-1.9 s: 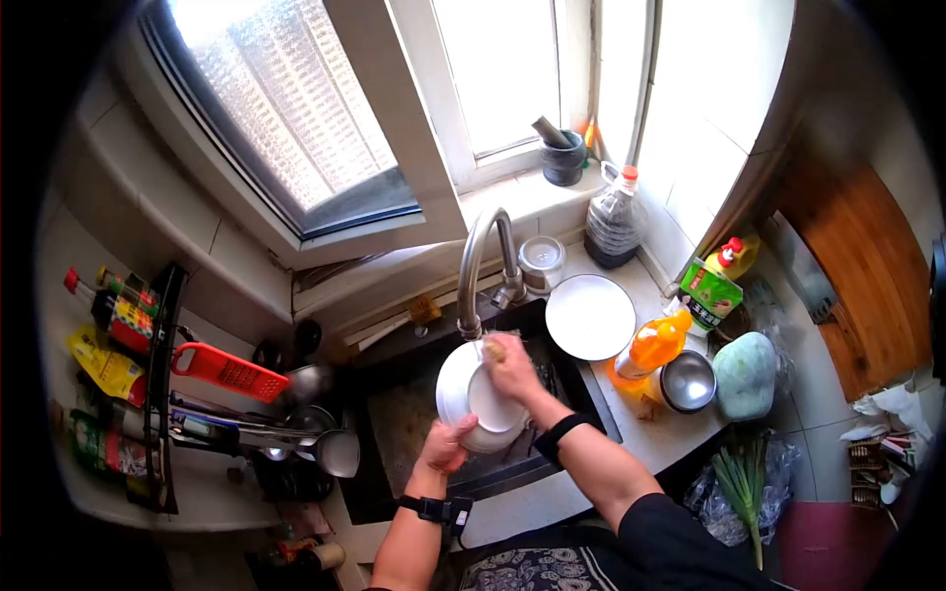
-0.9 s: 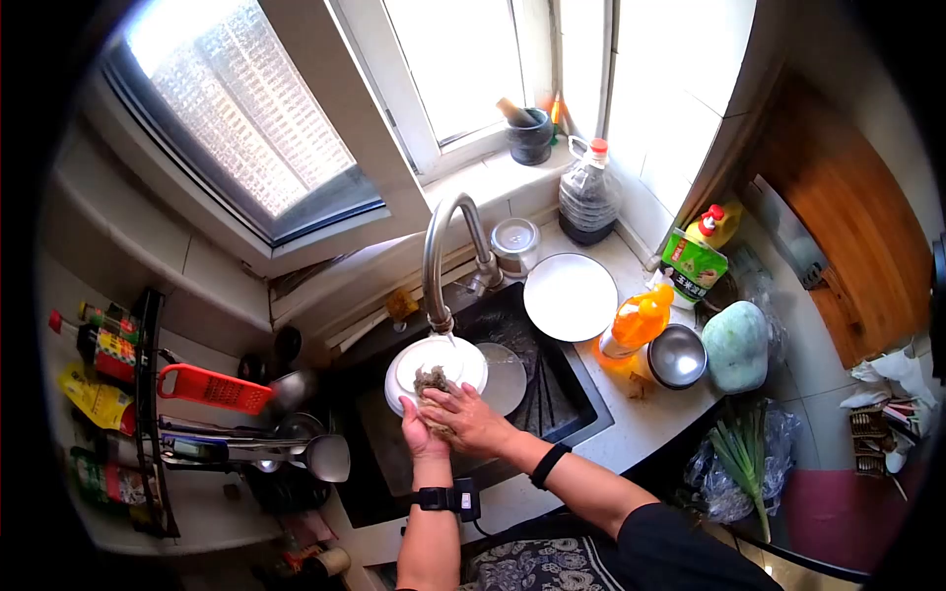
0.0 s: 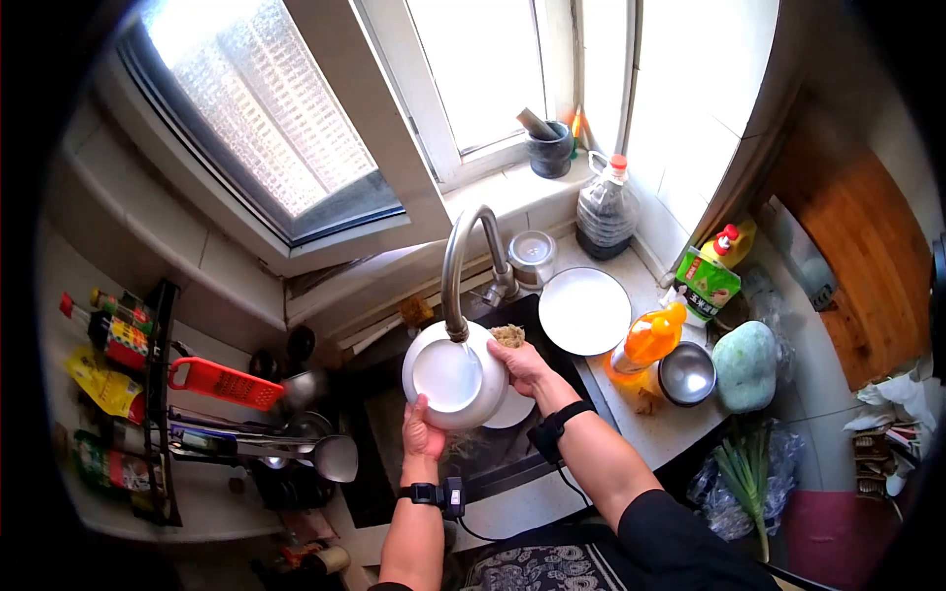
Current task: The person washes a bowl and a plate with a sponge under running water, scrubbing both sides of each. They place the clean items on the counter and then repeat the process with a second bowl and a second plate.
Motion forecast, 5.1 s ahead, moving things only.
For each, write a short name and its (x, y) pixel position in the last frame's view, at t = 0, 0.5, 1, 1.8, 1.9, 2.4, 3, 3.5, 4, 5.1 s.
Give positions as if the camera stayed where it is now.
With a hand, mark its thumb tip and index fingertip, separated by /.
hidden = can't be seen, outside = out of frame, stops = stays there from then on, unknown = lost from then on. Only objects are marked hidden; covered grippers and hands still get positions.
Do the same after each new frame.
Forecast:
white plate with dark rim: (455, 375) (448, 376) (491, 385) (472, 381) (478, 378) (478, 388) (478, 378) (467, 382) (471, 392) (491, 388)
worn beige loofah sponge: (507, 337) (500, 341) (543, 366) (556, 398) (571, 399) (538, 389) (534, 357) (541, 366) (476, 343) (505, 400)
left hand: (421, 397)/(425, 381) (420, 400)/(416, 385) (458, 396)/(470, 388) (447, 403)/(458, 391) (455, 401)/(463, 389) (450, 401)/(446, 389) (459, 419)/(433, 395) (428, 404)/(437, 383) (442, 406)/(448, 388) (447, 388)/(471, 388)
right hand: (487, 343)/(485, 341) (476, 360)/(473, 352) (522, 391)/(517, 375) (550, 413)/(548, 402) (563, 411)/(564, 398) (539, 371)/(528, 384) (514, 359)/(496, 359) (530, 355)/(527, 366) (468, 378)/(457, 352) (519, 419)/(499, 412)

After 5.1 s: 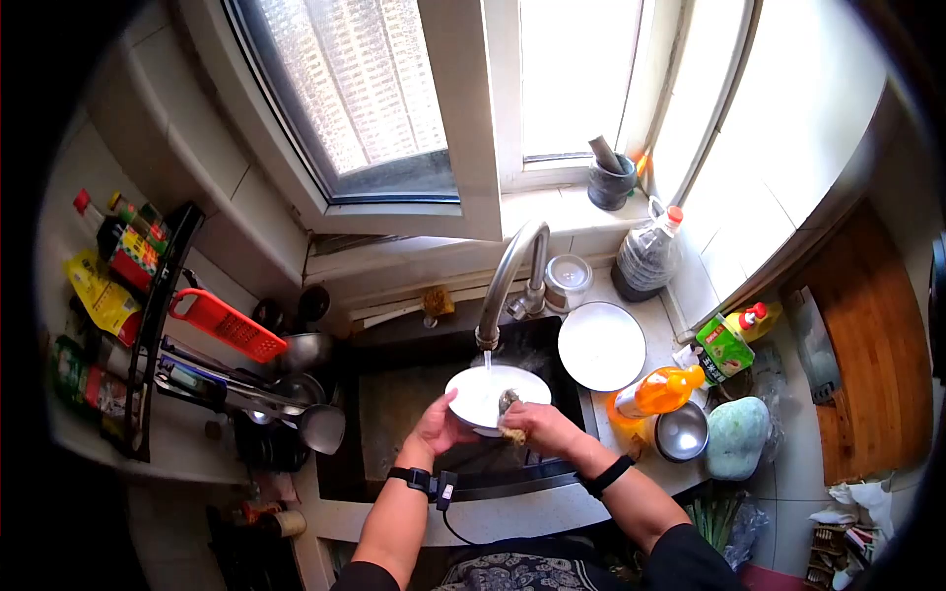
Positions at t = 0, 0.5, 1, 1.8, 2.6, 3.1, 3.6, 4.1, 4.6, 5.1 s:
white plate with dark rim: (497, 399) (485, 379) (437, 391) (326, 590) outside outside outside hidden hidden hidden
worn beige loofah sponge: (510, 415) (570, 427) (566, 437) (513, 473) (479, 500) (457, 516) (505, 455) (538, 405) (538, 401) (546, 405)
left hand: (455, 388)/(477, 393) (463, 408)/(465, 391) (418, 417)/(412, 389) outside/(305, 583) outside outside outside outside (452, 408)/(441, 399) (470, 413)/(462, 404)
right hand: (518, 436)/(501, 425) (565, 441)/(561, 426) (559, 448)/(559, 437) (495, 478)/(495, 475) (434, 516)/(439, 504) (453, 523)/(448, 517) (496, 455)/(497, 446) (525, 404)/(528, 408) (526, 403)/(526, 400) (532, 416)/(530, 412)

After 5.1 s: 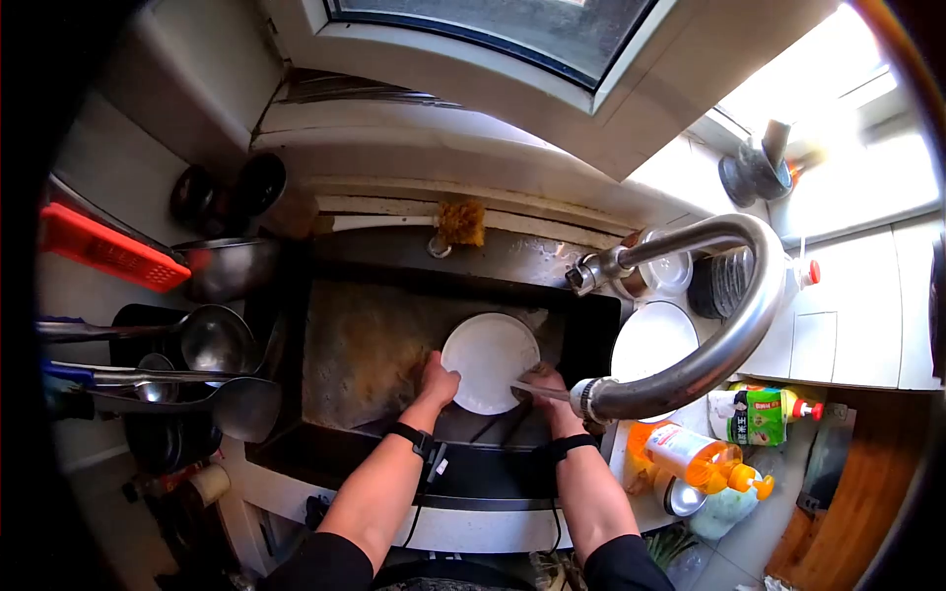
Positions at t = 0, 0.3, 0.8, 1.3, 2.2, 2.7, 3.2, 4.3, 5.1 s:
white deep plate with faint floral pattern: (491, 363) (492, 371) (501, 375) (473, 360) (472, 407) (468, 403) (486, 399) (499, 428) (488, 406)
worn beige loofah sponge: (541, 375) (546, 375) (475, 418) (479, 437) (470, 470) (514, 452) (465, 469) (590, 441) (518, 420)
left hand: (454, 374)/(444, 355) (463, 390)/(460, 386) (456, 388)/(474, 386) (431, 387)/(440, 374) (426, 439)/(456, 417) (420, 435)/(447, 403) (446, 437)/(476, 416) (425, 418)/(462, 404) (446, 415)/(458, 383)
right hand: (521, 383)/(519, 376) (525, 381)/(525, 378) (471, 452)/(469, 418) (472, 469)/(470, 448) (482, 492)/(464, 483) (513, 478)/(501, 467) (474, 489)/(456, 481) (574, 447)/(555, 420) (515, 440)/(515, 417)

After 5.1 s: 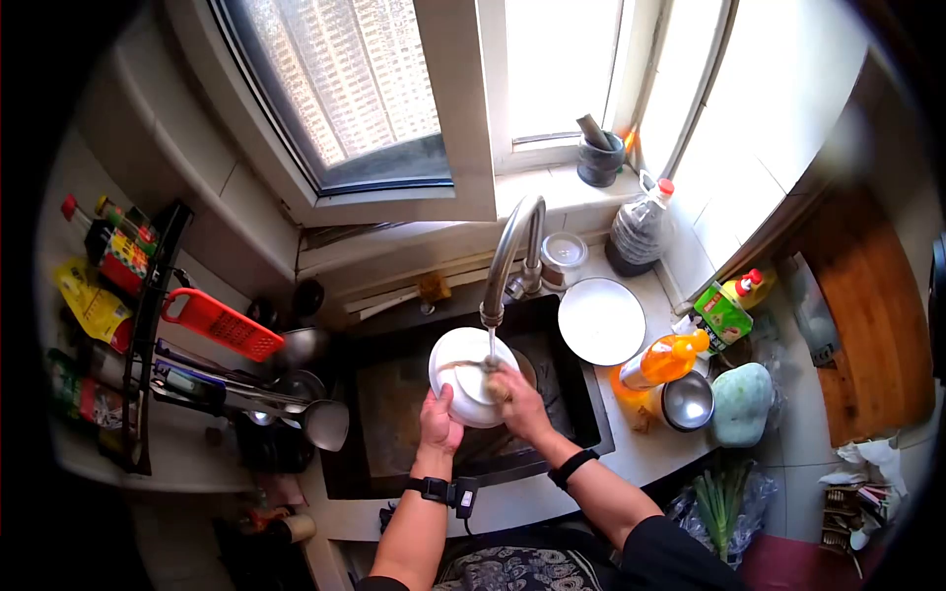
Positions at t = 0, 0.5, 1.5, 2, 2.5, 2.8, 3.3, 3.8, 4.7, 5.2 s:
white deep plate with faint floral pattern: (475, 377) (478, 377) (489, 380) (488, 387) (468, 374) (470, 375) (469, 371) (475, 380) (493, 375) (496, 386)
worn beige loofah sponge: (495, 378) (518, 362) (545, 366) (490, 354) (463, 375) (470, 386) (480, 399) (533, 350) (555, 362) (529, 389)
left hand: (447, 384)/(451, 368) (445, 384)/(452, 368) (466, 396)/(469, 377) (480, 396)/(484, 386) (449, 393)/(451, 373) (453, 394)/(455, 376) (439, 378)/(461, 363) (429, 393)/(447, 377) (439, 381)/(455, 370) (461, 402)/(474, 382)
right hand: (499, 394)/(492, 377) (515, 370)/(516, 358) (533, 358)/(528, 363) (479, 363)/(479, 344) (470, 391)/(461, 377) (474, 401)/(465, 387) (474, 415)/(471, 391) (518, 346)/(509, 348) (532, 368)/(529, 359) (543, 402)/(536, 403)

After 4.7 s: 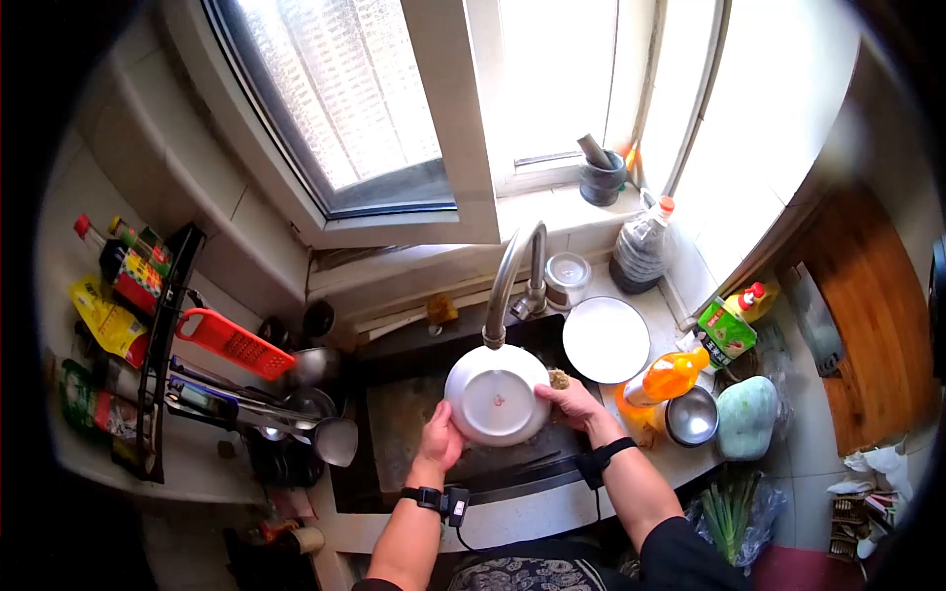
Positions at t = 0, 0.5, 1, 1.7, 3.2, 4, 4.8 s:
white deep plate with faint floral pattern: (498, 394) (501, 405) (483, 393) (488, 414) (439, 414) outside outside
worn beige loofah sponge: (559, 381) (532, 408) (556, 369) (505, 332) (532, 416) hidden (433, 505)
metal faucet lever handle: (523, 307) (523, 307) (515, 311) (503, 317) (520, 306) stops
left hand: (446, 400)/(461, 390) (466, 421)/(480, 401) (457, 411)/(458, 401) (449, 418)/(464, 416) (420, 453)/(412, 424) outside outside
right hand: (536, 387)/(533, 379) (546, 421)/(539, 421) (554, 374)/(552, 363) (502, 334)/(505, 308) (525, 423)/(525, 414) (476, 502)/(471, 499) (428, 512)/(419, 498)

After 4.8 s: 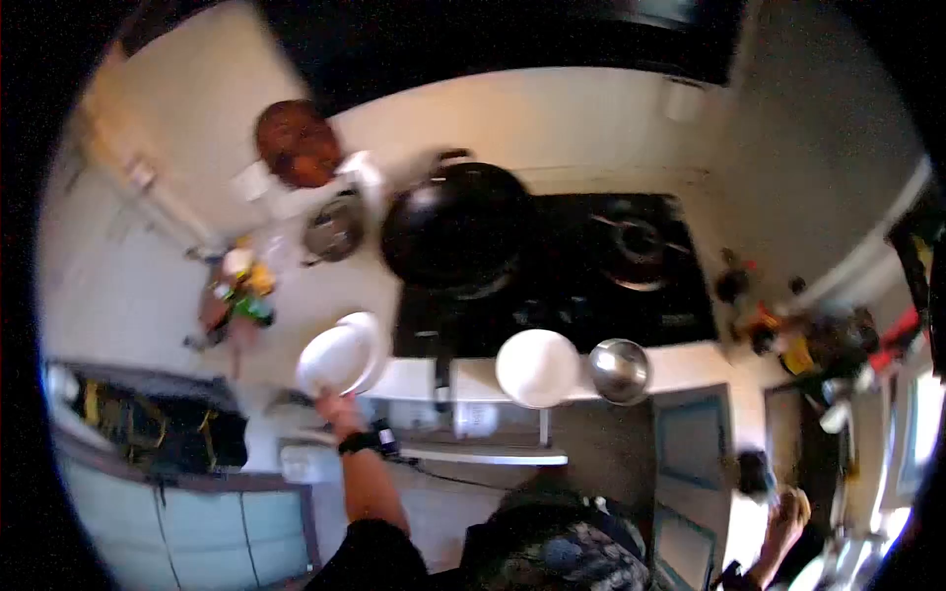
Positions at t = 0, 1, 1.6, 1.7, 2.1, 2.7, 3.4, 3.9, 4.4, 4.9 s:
worn beige loofah sponge: (795, 505) (781, 572) (793, 564) (793, 563) (783, 576) (778, 574) (775, 574) outside outside outside
soggy orange-brown clump of food waste: (774, 524) (774, 524) (774, 524) (774, 524) (774, 524) (774, 524) (771, 530) (762, 552) (783, 550) (811, 550)
left hand: (342, 388)/(329, 384) (532, 410)/(528, 413) (833, 496)/(827, 497) (830, 500)/(826, 501) (775, 493)/(776, 480) (760, 493)/(763, 487) (770, 515)/(778, 508) (762, 548)/(762, 541) (775, 546)/(778, 538) (807, 539)/(807, 536)
right hand: (791, 501)/(798, 491) (793, 568)/(791, 572) (796, 560)/(794, 557) (797, 560)/(794, 558) (787, 572)/(784, 570) (782, 571)/(779, 569) (782, 568)/(773, 570) (773, 590)/(766, 590) outside outside

